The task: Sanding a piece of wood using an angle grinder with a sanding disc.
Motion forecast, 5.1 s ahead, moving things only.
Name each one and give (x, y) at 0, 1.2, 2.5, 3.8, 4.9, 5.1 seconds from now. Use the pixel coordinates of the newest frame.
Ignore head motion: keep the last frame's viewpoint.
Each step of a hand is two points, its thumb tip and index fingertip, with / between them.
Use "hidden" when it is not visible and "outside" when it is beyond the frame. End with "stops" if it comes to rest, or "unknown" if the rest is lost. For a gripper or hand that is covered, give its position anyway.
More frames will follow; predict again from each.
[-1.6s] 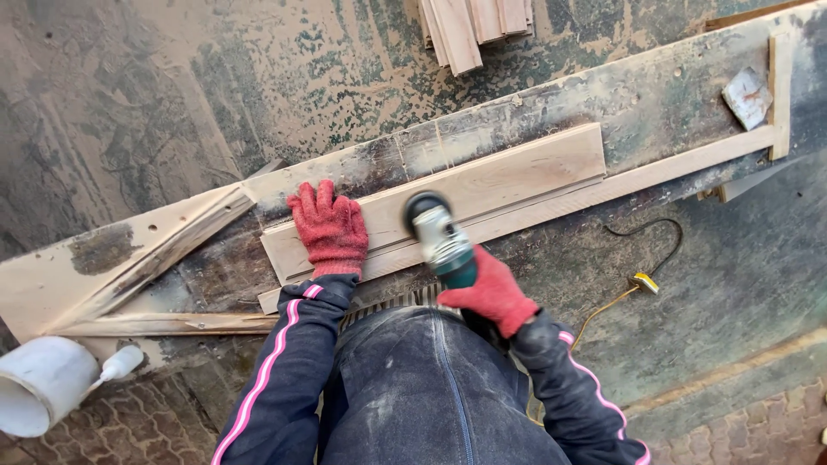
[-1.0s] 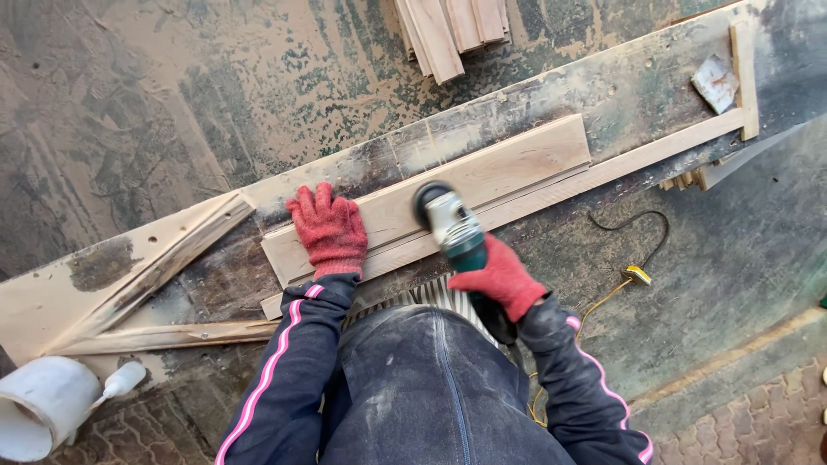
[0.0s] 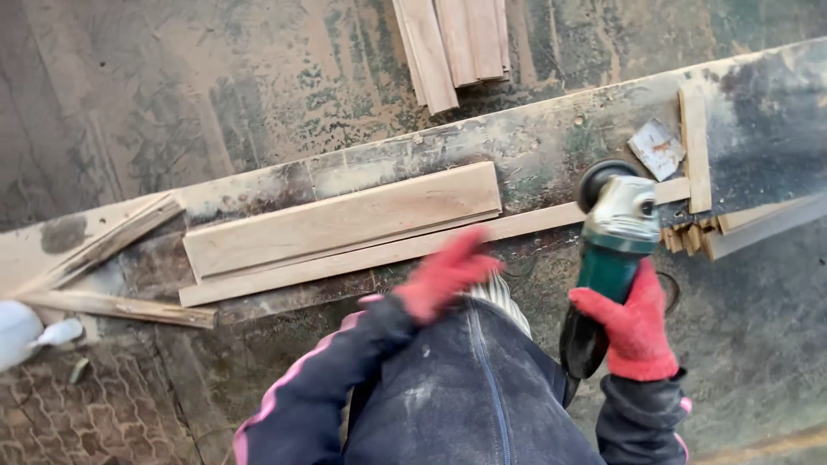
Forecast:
green angle grinder with sanding disc: (610, 265) (717, 213) (810, 153) stops
pale grooved wooden plank: (344, 221) (344, 221) (344, 221) (473, 153) (482, 161) (489, 154)
small folded piece of sandpaper: (656, 150) (656, 150) hidden (420, 195) (500, 154) (623, 118)
left hand: (455, 269)/(473, 228) (790, 227)/(762, 213) (589, 198)/(592, 190) (381, 190)/(363, 156) (383, 185)/(366, 153) (395, 188)/(373, 161)
right hand: (563, 291)/(604, 254) (745, 263)/(714, 229) (595, 203)/(593, 162) (417, 221)/(427, 187) (492, 183)/(501, 151) (601, 136)/(617, 111)

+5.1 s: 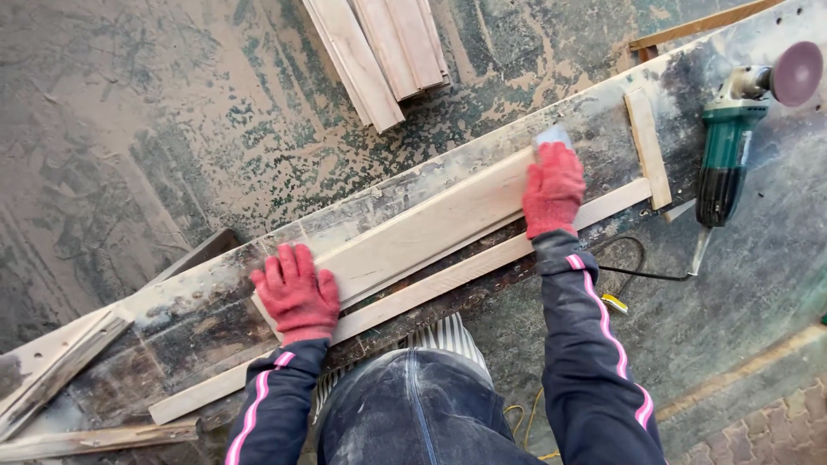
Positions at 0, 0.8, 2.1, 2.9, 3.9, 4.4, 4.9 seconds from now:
pale grooved wooden plank: (413, 236) (415, 231) (413, 239) (410, 237) (407, 236) (398, 243) (390, 248)
small folded piece of sandpaper: (552, 139) (494, 225) (448, 255) (384, 250) (427, 250) (420, 261) (494, 225)
right hand: (531, 167)/(542, 142) (479, 237)/(479, 227) (451, 259)/(454, 259) (398, 249)/(397, 245) (432, 256)/(430, 245) (422, 267)/(421, 258) (476, 238)/(479, 233)

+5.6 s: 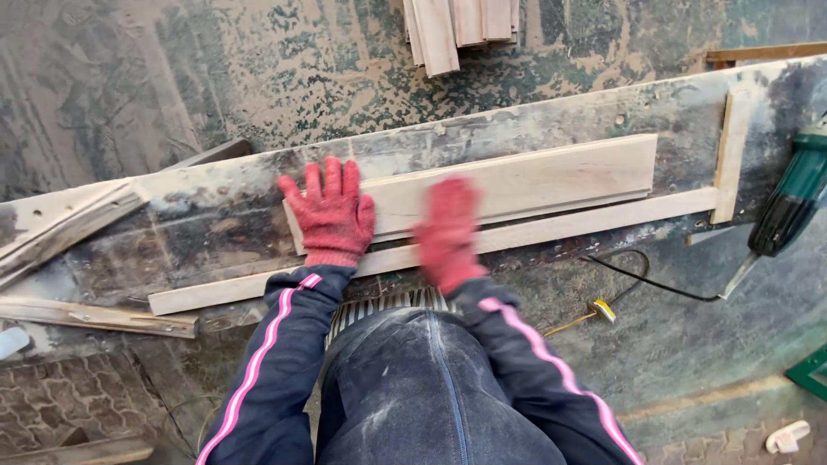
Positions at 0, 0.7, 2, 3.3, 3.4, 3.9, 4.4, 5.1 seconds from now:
pale grooved wooden plank: (476, 191) (494, 172) (536, 180) (518, 175) (515, 172) (516, 173) (516, 176) (498, 180)
small folded piece of sandpaper: hidden hidden hidden (613, 113) (475, 153) (537, 155) (557, 169) (566, 163)
left hand: (370, 197)/(351, 163) (351, 186)/(341, 156) (365, 191)/(347, 157) (369, 187)/(349, 156) (367, 187)/(346, 155) (366, 186)/(348, 154) (366, 185)/(347, 155) (361, 193)/(342, 160)
right hand: (423, 221)/(442, 182) (400, 212)/(407, 174) (427, 219)/(441, 170) (579, 139)/(604, 108) (466, 190)/(479, 150) (519, 183)/(542, 149) (539, 196)/(565, 160) (631, 151)/(667, 131)

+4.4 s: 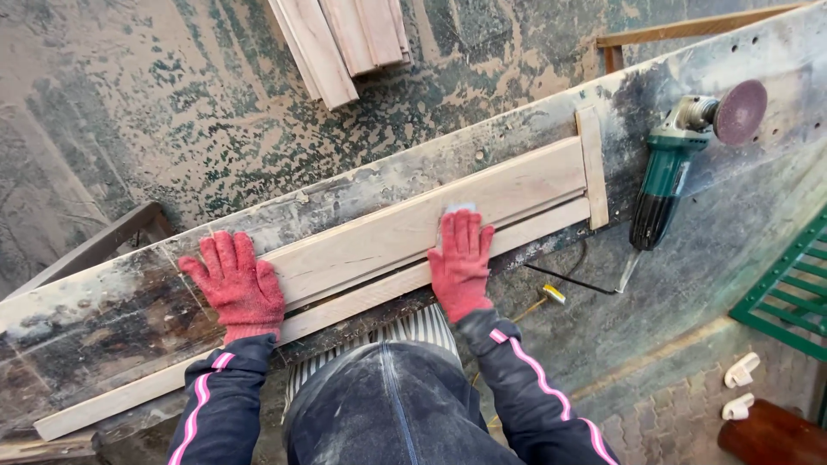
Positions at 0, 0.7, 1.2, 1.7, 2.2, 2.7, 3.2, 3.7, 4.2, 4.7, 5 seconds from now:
pale grooved wooden plank: (421, 225) (405, 231) (416, 231) (387, 241) (384, 243) (377, 235) (380, 235) (380, 231) (383, 234) (424, 221) (418, 210)
small folded piece of sandpaper: (460, 211) (465, 206) (469, 203) (346, 234) (212, 267) (261, 272) (243, 280) (229, 277) (344, 197) (330, 249) (475, 202)
left hand: (268, 265)/(244, 237) (265, 272)/(240, 242) (259, 278)/(220, 264) (266, 301)/(232, 289) (269, 304)/(231, 294) (263, 299)/(226, 286) (262, 300)/(226, 284) (264, 297)/(228, 283) (264, 295)/(229, 285) (287, 264)/(275, 263) (267, 245)/(246, 250)
right hand: (449, 238)/(466, 202) (528, 180)/(555, 160) (446, 246)/(448, 209) (305, 292)/(283, 264) (245, 301)/(217, 277) (290, 306)/(265, 291) (272, 310)/(249, 295) (257, 306)/(235, 292) (348, 248)/(340, 206) (330, 302)/(323, 259) (442, 238)/(462, 202)

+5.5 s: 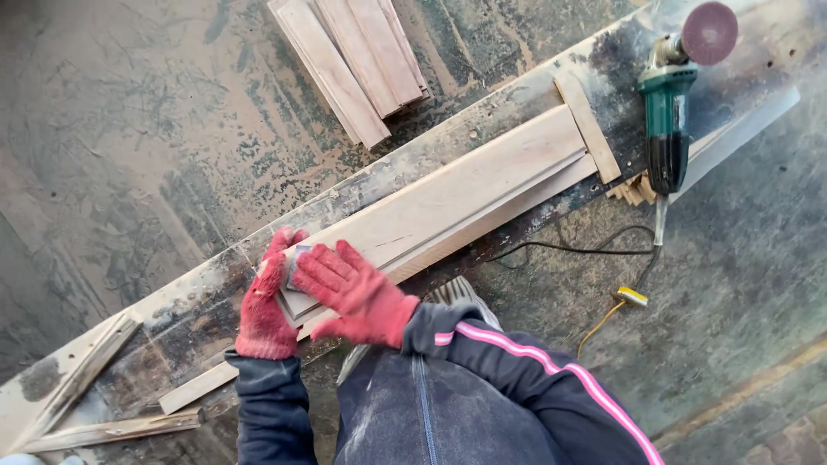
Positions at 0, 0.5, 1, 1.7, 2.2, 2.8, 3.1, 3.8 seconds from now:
pale grooved wooden plank: (437, 207) (414, 227) (450, 211) (437, 218) (393, 257) (422, 283) (417, 309) (514, 336)
small folded piece of sandpaper: (296, 265) (402, 223) (428, 196) hidden hidden hidden (592, 156) (587, 183)
left hand: (277, 255)/(282, 233) (265, 254)/(274, 223) (252, 253)/(302, 219) (243, 279)/(298, 236) (295, 326)/(287, 316) (364, 399)/(349, 379) (368, 460)/(353, 436) (458, 447)/(448, 418)
right hand: (320, 329)/(304, 260) (410, 270)/(406, 214) (414, 273)/(413, 207) (371, 326)/(350, 256) (479, 220)/(478, 172) (548, 177)/(546, 151) (587, 182)/(595, 161) outside/(559, 435)

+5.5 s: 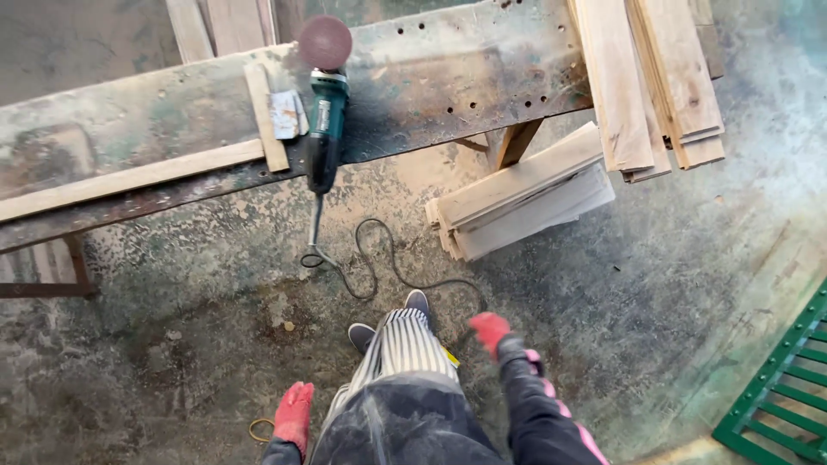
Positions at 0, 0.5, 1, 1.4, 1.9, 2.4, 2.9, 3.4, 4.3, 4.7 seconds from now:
green angle grinder with sanding disc: (327, 119) (327, 119) (327, 119) (327, 119) (327, 119) (327, 119) (327, 119) (327, 119) (323, 186) (265, 204)
grooved wooden plank with dark knot: hidden hidden (603, 98) (522, 120) (210, 173) (41, 245) outside outside outside outside
left hand: (305, 387)/(299, 385) (311, 444)/(310, 446) (353, 408)/(344, 408) (315, 402)/(310, 399) (248, 451)/(251, 445) (221, 425)/(226, 420) (147, 401)/(157, 405) outside (30, 238)/(17, 221) (26, 256)/(34, 240)

